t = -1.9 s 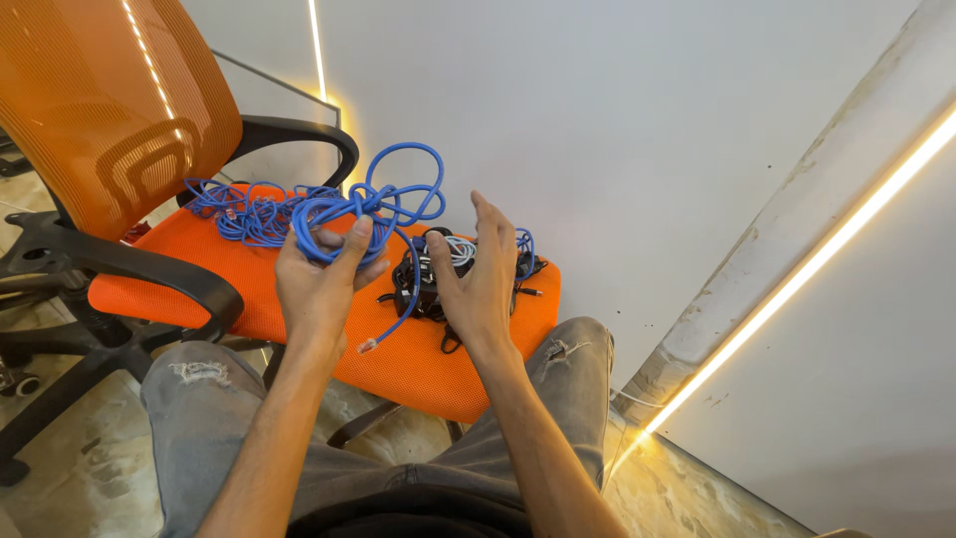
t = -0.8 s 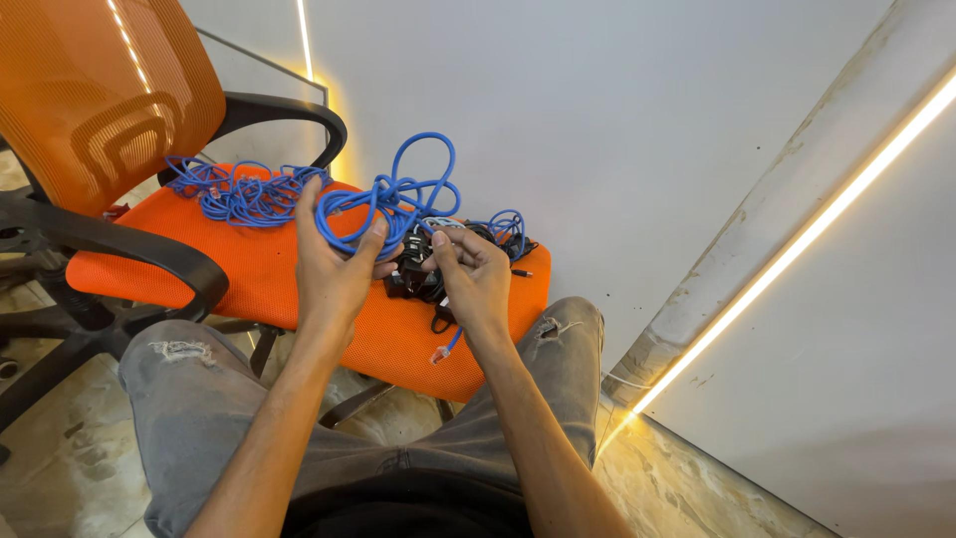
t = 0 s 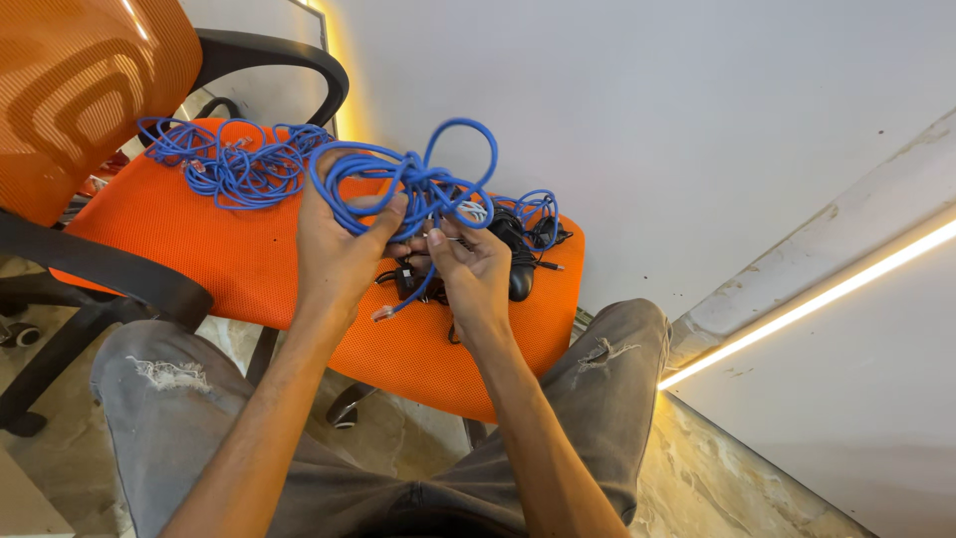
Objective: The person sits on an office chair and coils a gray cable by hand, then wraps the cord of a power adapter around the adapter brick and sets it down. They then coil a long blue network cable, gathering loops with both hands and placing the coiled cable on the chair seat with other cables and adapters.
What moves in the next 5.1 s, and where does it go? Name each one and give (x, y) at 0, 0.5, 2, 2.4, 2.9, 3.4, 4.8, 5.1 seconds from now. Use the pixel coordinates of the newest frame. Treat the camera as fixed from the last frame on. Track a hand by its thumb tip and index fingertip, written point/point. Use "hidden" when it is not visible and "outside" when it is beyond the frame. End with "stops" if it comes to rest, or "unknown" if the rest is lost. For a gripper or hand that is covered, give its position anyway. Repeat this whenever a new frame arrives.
knotted blue network cable: (408, 182) (372, 161) (336, 176) (355, 185) (369, 191) (407, 220) (425, 222) (422, 212)
left hand: (403, 198)/(365, 154) (375, 178)/(335, 142) (347, 199)/(310, 180) (365, 205)/(332, 183) (374, 214)/(360, 197) (316, 177)/(334, 192) (404, 234)/(368, 204) (395, 232)/(385, 226)
right hand: (430, 231)/(429, 212) (406, 206)/(390, 190) (370, 232)/(377, 197) (390, 214)/(396, 195) (403, 205)/(388, 190) (441, 205)/(422, 214) (441, 209)/(425, 212) (446, 193)/(431, 204)

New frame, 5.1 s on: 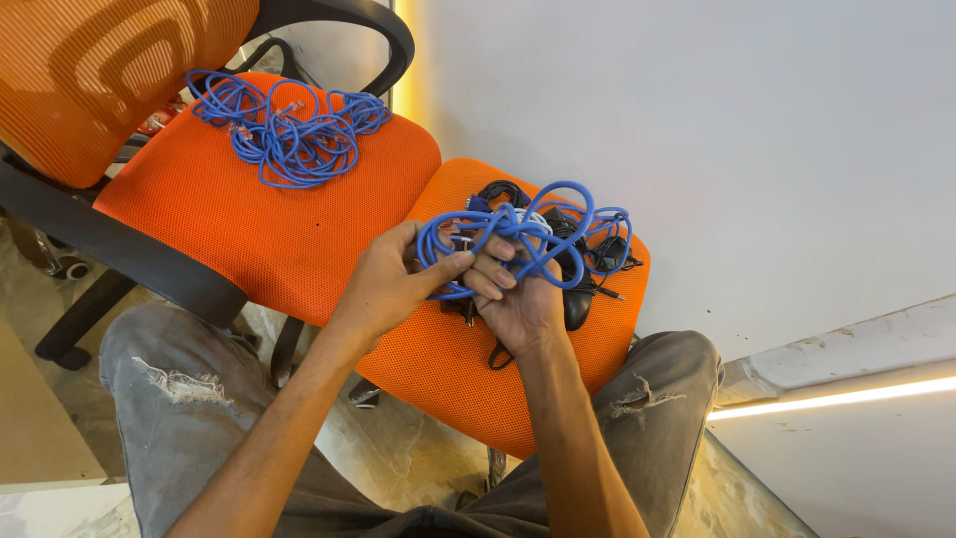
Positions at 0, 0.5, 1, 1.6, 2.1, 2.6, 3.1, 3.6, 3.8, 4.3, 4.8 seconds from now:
knotted blue network cable: (500, 239) (469, 239) (456, 257) (482, 213) (485, 247) (484, 235) (463, 260) (538, 215) (500, 221) (467, 242) (495, 216)
left hand: (467, 260)/(453, 245) (424, 210)/(424, 214) (427, 184)/(421, 197) (355, 176)/(382, 193) (442, 222)/(422, 266) (369, 164)/(406, 235) (415, 210)/(427, 282) (204, 132)/(249, 180) (305, 172)/(333, 209) (439, 248)/(410, 247) (316, 143)/(320, 190)
right hand: (532, 221)/(513, 233) (535, 217)/(504, 209) (493, 268)/(480, 260) (596, 211)/(570, 223) (588, 198)/(563, 220) (603, 201)/(576, 219) (549, 193)/(527, 222) (683, 209)/(656, 220) (631, 202)/(604, 218) (566, 196)/(541, 220) (604, 206)/(581, 221)

